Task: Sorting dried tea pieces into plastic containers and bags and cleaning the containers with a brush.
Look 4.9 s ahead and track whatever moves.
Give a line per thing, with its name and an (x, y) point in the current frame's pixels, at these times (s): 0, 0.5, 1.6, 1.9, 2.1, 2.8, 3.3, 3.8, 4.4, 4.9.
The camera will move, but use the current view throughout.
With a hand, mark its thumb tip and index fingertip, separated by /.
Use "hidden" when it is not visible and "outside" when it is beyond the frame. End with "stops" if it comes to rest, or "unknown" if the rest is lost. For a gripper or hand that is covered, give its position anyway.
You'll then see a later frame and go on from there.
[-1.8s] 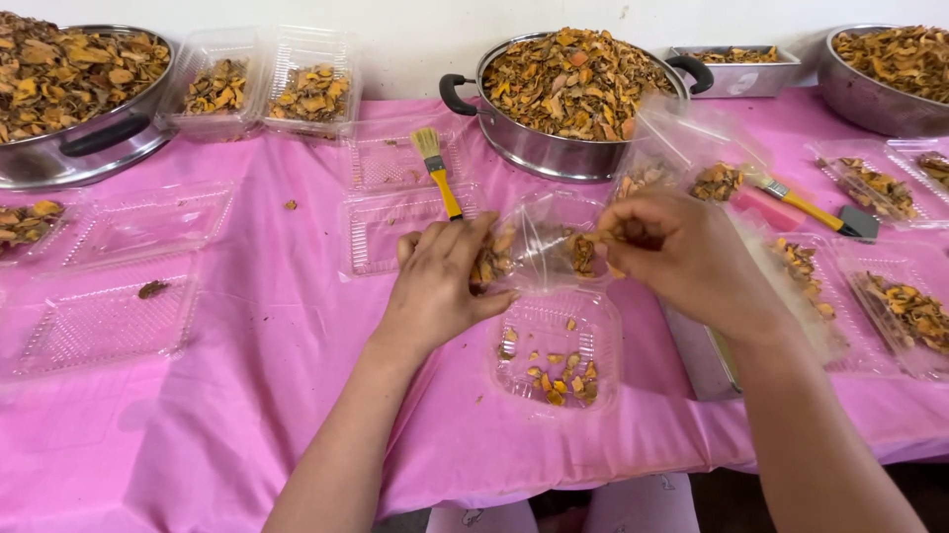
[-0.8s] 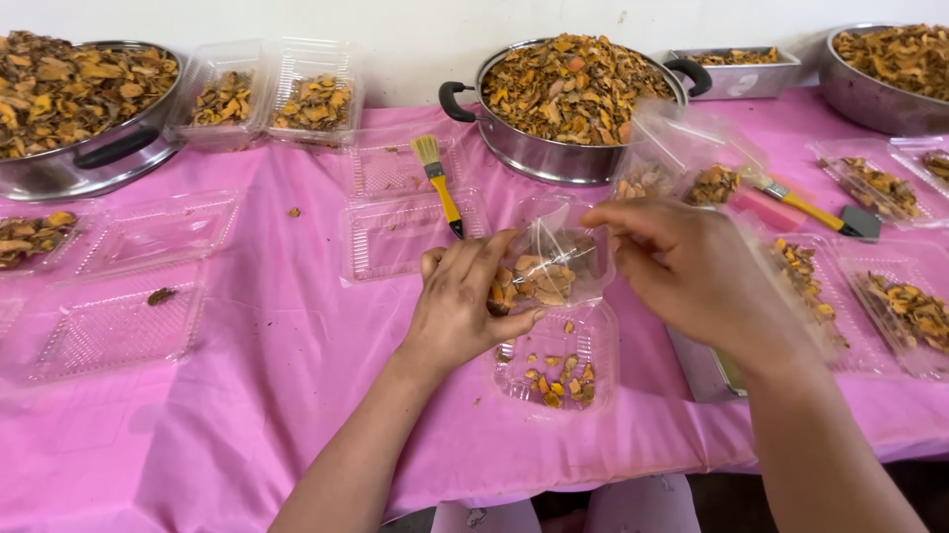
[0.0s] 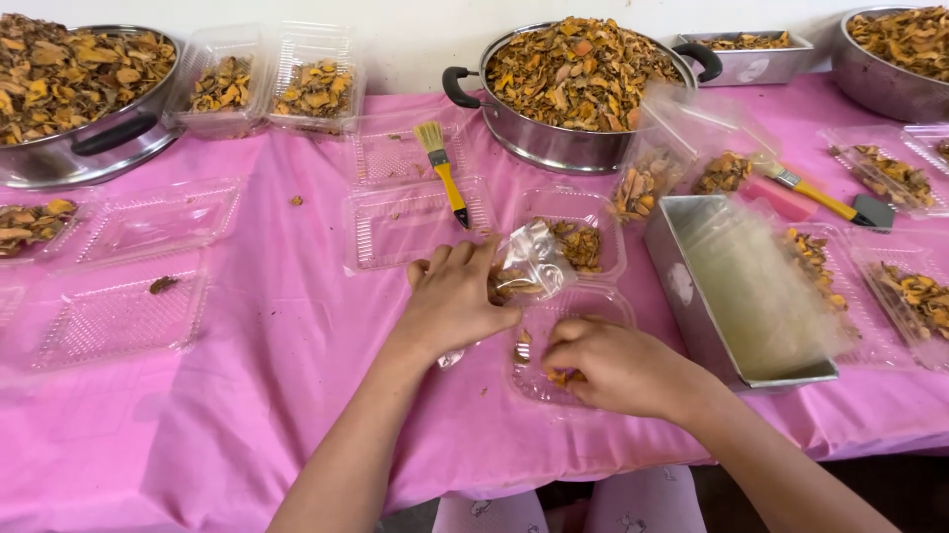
clear zip bag of dried tea pieces: (519, 271) (519, 274) (512, 252) (527, 257) (527, 261) (509, 242) (527, 326) (521, 319) (514, 283) (529, 259)
left hand: (530, 318)/(498, 240) (528, 314)/(494, 244) (516, 312)/(480, 225) (517, 306)/(504, 220) (521, 309)/(509, 225) (527, 284)/(501, 217) (533, 343)/(545, 338) (537, 331)/(545, 329) (529, 321)/(543, 279) (534, 315)/(514, 225)
right hand: (569, 392)/(547, 372) (525, 372)/(528, 352) (586, 368)/(566, 357) (603, 261)/(603, 227) (582, 256)/(583, 223) (601, 283)/(574, 268) (577, 358)/(589, 359) (613, 378)/(572, 363) (619, 345)/(606, 349) (585, 249)/(566, 220)

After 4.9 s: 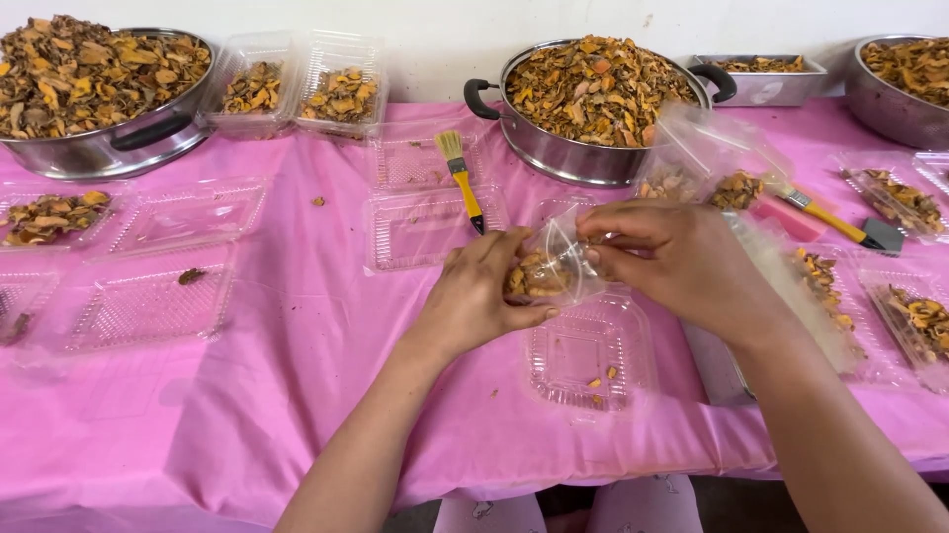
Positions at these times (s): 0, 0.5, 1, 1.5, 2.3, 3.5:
clear zip bag of dried tea pieces: (544, 266) (545, 347) (539, 325) (544, 325) (548, 309) (546, 325)
small clear plastic clamshell container: (586, 296) (586, 296) (586, 296) (586, 296) (586, 296) (583, 322)
left hand: (546, 321)/(530, 233) (556, 387)/(549, 347) (546, 344)/(553, 299) (552, 350)/(558, 303) (548, 340)/(557, 286) (545, 335)/(569, 293)
right hand: (599, 259)/(582, 231) (615, 375)/(618, 360) (600, 394)/(626, 374) (626, 381)/(630, 382) (631, 351)/(624, 345) (581, 439)/(566, 439)

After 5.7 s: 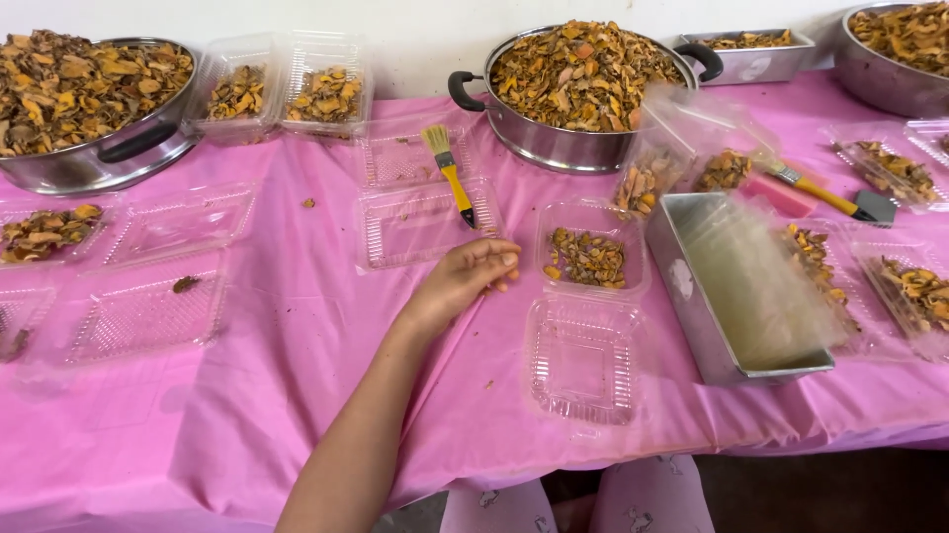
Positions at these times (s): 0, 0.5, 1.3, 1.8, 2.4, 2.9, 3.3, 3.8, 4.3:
clear zip bag of dried tea pieces: hidden (647, 171) (546, 297) (548, 302) (604, 132) (617, 165) stops
small clear plastic clamshell container: (587, 299) (587, 299) (587, 299) (587, 299) (585, 309) (524, 308) (503, 319) (454, 337) (459, 333)
empty clear zip bag: hidden hidden hidden hidden hidden hidden hidden (766, 285) (795, 264)
left hand: (512, 260)/(520, 249) (582, 223)/(524, 120) (531, 237)/(537, 239) (537, 247)/(537, 233) (563, 318)/(536, 250) (441, 300)/(466, 280) (427, 299)/(469, 290) (427, 279)/(461, 266) (614, 331)/(625, 276)

